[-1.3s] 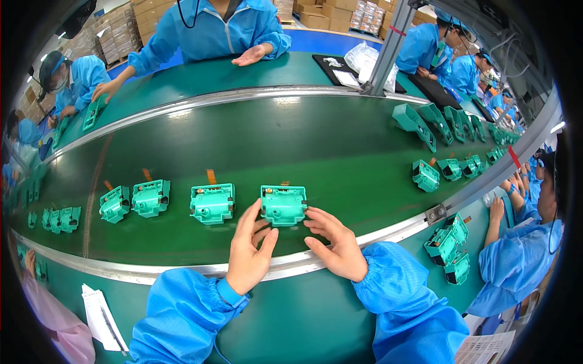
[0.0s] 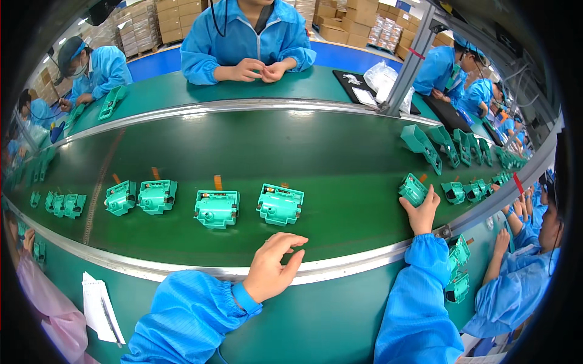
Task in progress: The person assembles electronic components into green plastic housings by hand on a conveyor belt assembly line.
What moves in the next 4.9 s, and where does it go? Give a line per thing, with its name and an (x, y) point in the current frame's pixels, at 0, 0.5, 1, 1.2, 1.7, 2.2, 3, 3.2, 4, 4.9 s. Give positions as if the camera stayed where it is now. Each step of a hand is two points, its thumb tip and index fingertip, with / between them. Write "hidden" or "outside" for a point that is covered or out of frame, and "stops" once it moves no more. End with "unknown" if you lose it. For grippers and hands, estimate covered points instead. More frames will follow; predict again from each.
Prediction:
green plastic housing with orange ribbon cable: (414, 190) (356, 213) (339, 237) (339, 230) (348, 233) (354, 230) (365, 228) (366, 226) (356, 208) (356, 208)
left hand: (301, 253)/(304, 240) (316, 265)/(314, 227) (315, 259)/(310, 221) (310, 253)/(303, 217) (321, 259)/(309, 211) (322, 253)/(313, 210) (332, 258)/(321, 214) (333, 257)/(323, 215) (335, 245)/(324, 209) (346, 253)/(348, 233)
right hand: (403, 200)/(430, 185) (353, 240)/(373, 198) (336, 264)/(347, 227) (344, 261)/(359, 212) (362, 237)/(346, 225) (367, 238)/(347, 219) (361, 251)/(362, 212) (363, 248)/(363, 211) (357, 229)/(359, 211) (441, 194)/(460, 190)

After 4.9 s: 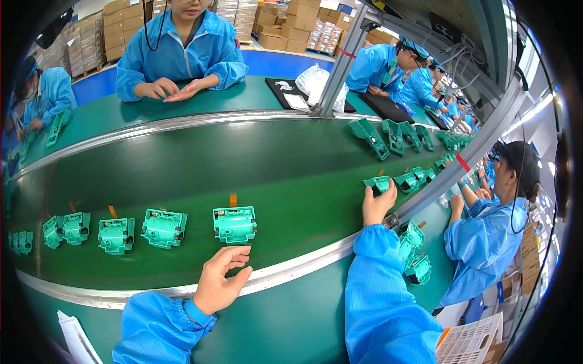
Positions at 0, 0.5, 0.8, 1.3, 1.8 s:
green plastic housing with orange ribbon cable: (378, 186) (360, 185) (349, 187) (270, 245) (265, 241)
left hand: (250, 271)/(248, 249) (249, 272)/(248, 254) (253, 272)/(253, 253) (253, 263)/(244, 230) (252, 263)/(236, 224)
right hand: (368, 188)/(392, 180) (349, 191)/(375, 178) (340, 199)/(367, 184) (282, 264)/(285, 224) (295, 244)/(279, 226)

